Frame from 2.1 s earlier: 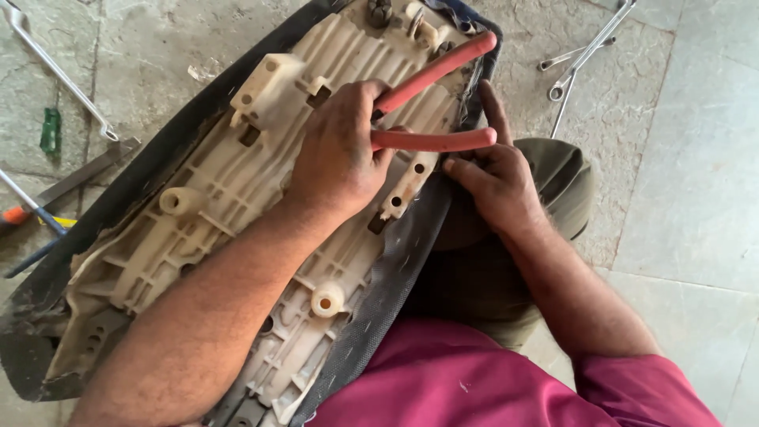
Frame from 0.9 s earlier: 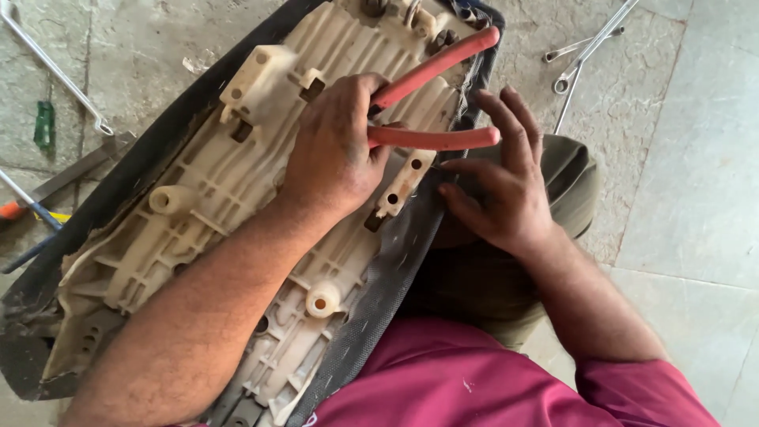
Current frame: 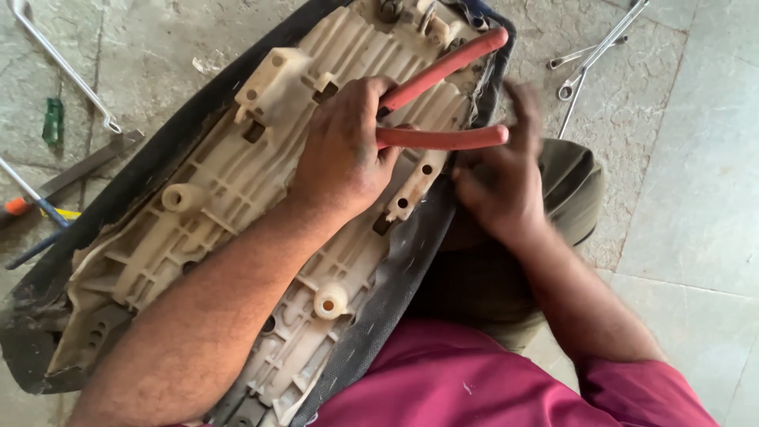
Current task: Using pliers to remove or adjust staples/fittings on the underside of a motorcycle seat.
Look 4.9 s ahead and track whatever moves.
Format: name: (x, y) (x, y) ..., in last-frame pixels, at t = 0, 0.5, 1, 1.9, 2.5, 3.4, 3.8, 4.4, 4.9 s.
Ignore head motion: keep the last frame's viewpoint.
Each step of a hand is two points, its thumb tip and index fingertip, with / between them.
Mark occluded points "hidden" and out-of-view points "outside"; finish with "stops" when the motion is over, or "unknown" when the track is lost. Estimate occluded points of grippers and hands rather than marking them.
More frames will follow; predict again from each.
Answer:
red-handled pliers: (416, 113) (410, 111) (386, 110) (472, 142) (504, 181) (583, 164) (560, 153) (549, 180) (512, 210)
motorcycle seat with beige plastic base: (266, 205) (261, 206) (273, 184) (294, 175) (290, 182) (280, 192) (284, 194) (277, 199) (280, 200)
left hand: (405, 132)/(386, 88) (396, 130)/(382, 89) (389, 128)/(367, 86) (461, 153)/(449, 71) (477, 181)/(493, 81) (460, 245)/(431, 119) (464, 249)/(417, 118) (460, 243)/(411, 118) (456, 242)/(411, 118)
right hand: (460, 173)/(460, 158) (521, 146)/(518, 137) (508, 92)/(509, 90) (597, 217)/outside (553, 199)/(540, 133) (605, 199)/(588, 140) (598, 183)/(547, 142) (575, 213)/(565, 166) (523, 237)/(520, 205)

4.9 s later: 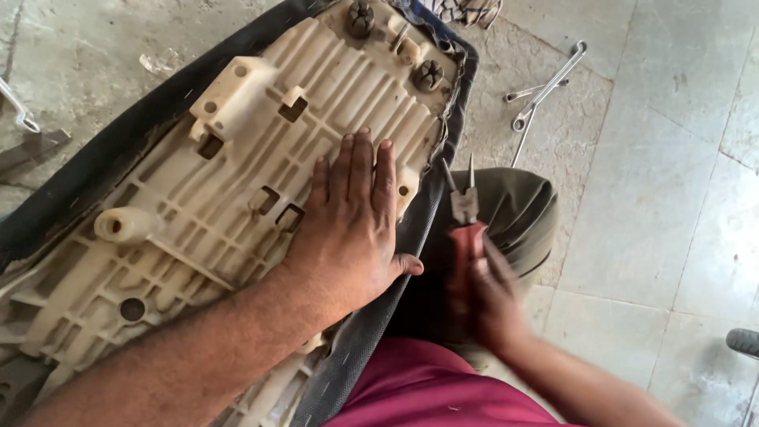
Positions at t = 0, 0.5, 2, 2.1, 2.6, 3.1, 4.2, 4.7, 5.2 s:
red-handled pliers: (467, 235) (520, 213) (505, 202) (506, 205) (502, 274) (465, 277) (469, 280) (496, 298) (487, 257)
motorcycle seat with beige plastic base: (235, 219) (234, 212) (270, 204) (274, 208) (264, 219) (260, 227) (253, 224) stops
left hand: (421, 269)/(383, 142) (421, 275)/(397, 147) (403, 288)/(374, 290) (399, 282)/(370, 285) (382, 268)/(364, 227) (375, 280)/(362, 237) (369, 279)/(361, 235) stops
right hand: (477, 263)/(475, 230) (534, 244)/(534, 207) (516, 235)/(525, 197) (520, 237)/(525, 200) (537, 311)/(512, 261) (547, 299)/(479, 265) (485, 308)/(489, 271) (561, 338)/(510, 294) (526, 278)/(487, 245)

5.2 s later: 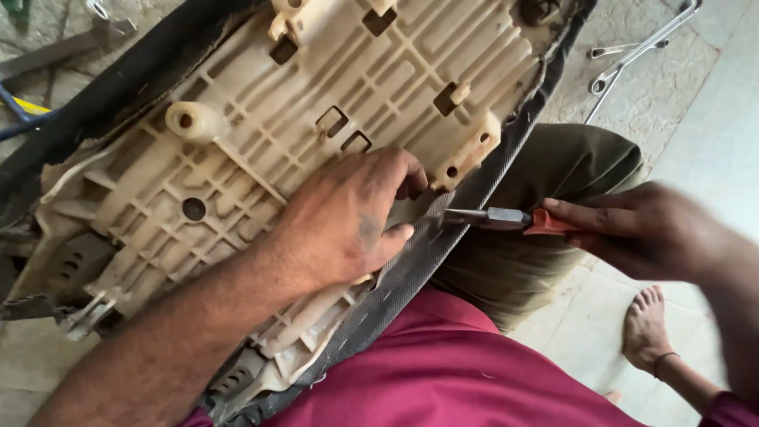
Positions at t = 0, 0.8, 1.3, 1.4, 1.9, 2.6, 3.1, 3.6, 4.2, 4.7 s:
red-handled pliers: (536, 221) (539, 250) (508, 238) (518, 249) (534, 257) (508, 252) (531, 250) (502, 229) (525, 251) (484, 237)
motorcycle seat with beige plastic base: (294, 154) (288, 159) (287, 158) (287, 161) (278, 158) (285, 158) (277, 157) (277, 155) (272, 166) (267, 172)
left hand: (409, 228)/(407, 180) (418, 222)/(399, 202) (413, 220)/(400, 200) (414, 218)/(399, 200) (408, 212)/(391, 201) (412, 218)/(394, 201) (407, 212)/(391, 195) (408, 218)/(391, 198) (404, 211)/(388, 196) (390, 174)/(390, 172)
right hand: (576, 248)/(540, 207) (612, 317)/(568, 238) (609, 284)/(533, 231) (614, 298)/(539, 243) (559, 283)/(551, 246) (516, 265)/(523, 243) (578, 283)/(549, 239) (583, 243)/(512, 213) (567, 282)/(540, 233) (574, 235)/(505, 223)

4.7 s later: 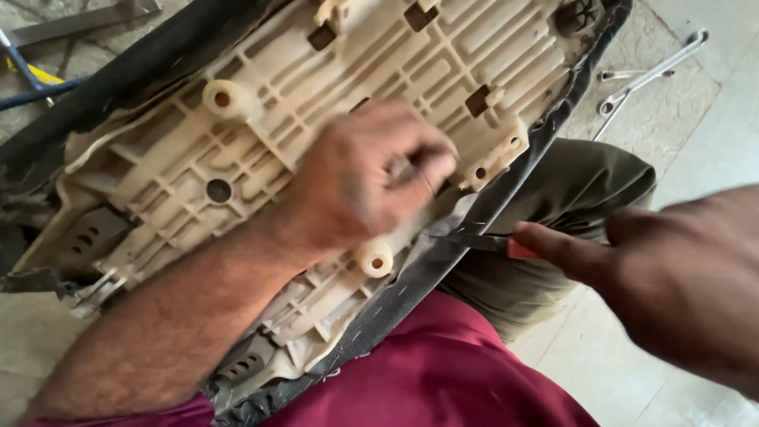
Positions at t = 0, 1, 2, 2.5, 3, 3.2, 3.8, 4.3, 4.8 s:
red-handled pliers: (514, 247) (531, 290) (531, 272) (564, 303) (501, 292) (480, 288) (505, 308) (533, 304) (515, 294)
motorcycle seat with beige plastic base: (320, 148) (321, 169) (318, 157) (291, 155) (302, 157) (307, 158) (308, 158) (309, 153) (316, 154)
left hand: (444, 167)/(441, 166) (423, 135)/(417, 129) (463, 246)/(433, 192) (455, 193)/(429, 165) (460, 207)/(433, 173) (460, 209)/(436, 173) (466, 211)/(434, 172) (454, 234)/(432, 188) (446, 238)/(431, 197)
right hand: (609, 255)/(536, 235) (543, 317)/(547, 281) (550, 302)/(551, 262) (590, 331)/(587, 285) (575, 314)/(520, 275) (568, 328)/(507, 280) (510, 324)/(517, 293) (547, 335)/(549, 292) (550, 326)/(530, 280)

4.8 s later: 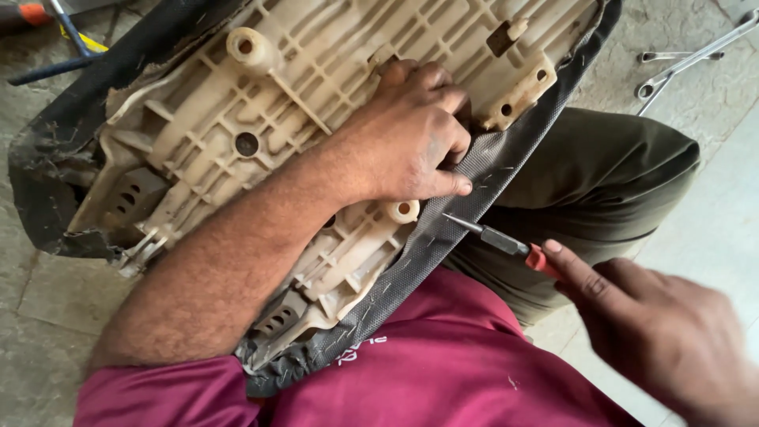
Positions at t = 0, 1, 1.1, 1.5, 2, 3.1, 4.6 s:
red-handled pliers: (534, 256) (508, 258) (502, 254) (506, 272) (522, 262) (505, 222) (492, 260)
motorcycle seat with beige plastic base: (332, 119) (331, 121) (333, 120) (332, 120) (323, 117) (316, 94) (333, 97)
left hand: (461, 200)/(446, 160) (465, 191)/(446, 159) (467, 191)/(448, 159) (464, 195)/(450, 161) (463, 181)/(444, 153) (469, 136)/(437, 124) (472, 148)/(451, 126)
right hand: (571, 288)/(549, 239) (593, 274)/(526, 235) (592, 267)/(525, 235) (582, 306)/(525, 264) (533, 290)/(531, 248) (553, 246)/(499, 210) (501, 277)/(502, 247)

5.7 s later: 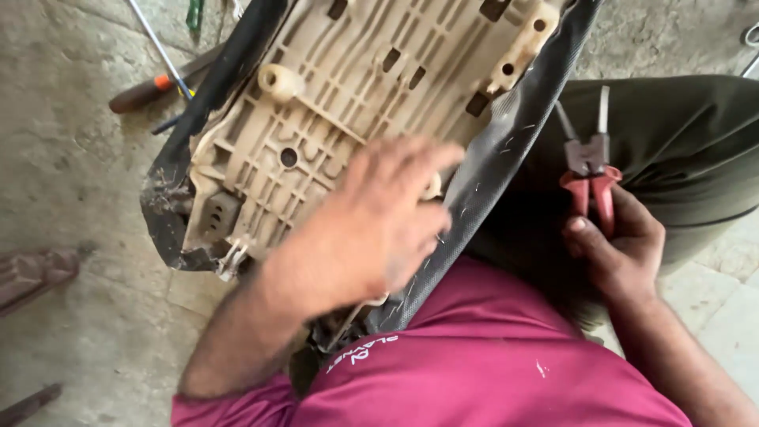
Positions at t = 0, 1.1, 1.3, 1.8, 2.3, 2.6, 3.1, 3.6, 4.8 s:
red-handled pliers: (589, 180) (629, 136) (622, 115) (590, 133) (672, 17) (658, 6) outside (599, 242) (528, 259)
motorcycle seat with beige plastic base: (353, 125) (348, 87) (361, 73) (361, 73) (351, 91) (348, 94) (326, 111) (338, 126) (346, 116)
left hand: (428, 228)/(419, 224) (532, 207)/(526, 194) (562, 189)/(553, 176) (541, 178)/(538, 157) (475, 153)/(460, 108) (472, 151)/(453, 108) (479, 131)/(448, 106) (483, 147)/(464, 129) (488, 133)/(473, 117)
right hand: (572, 221)/(581, 184) (557, 196)/(579, 162) (553, 192)/(572, 150) (566, 180)/(583, 132) (659, 57)/(676, 43) (636, 43)/(655, 32) (745, 61)/(748, 50) (630, 280)/(608, 221) (546, 276)/(532, 237)

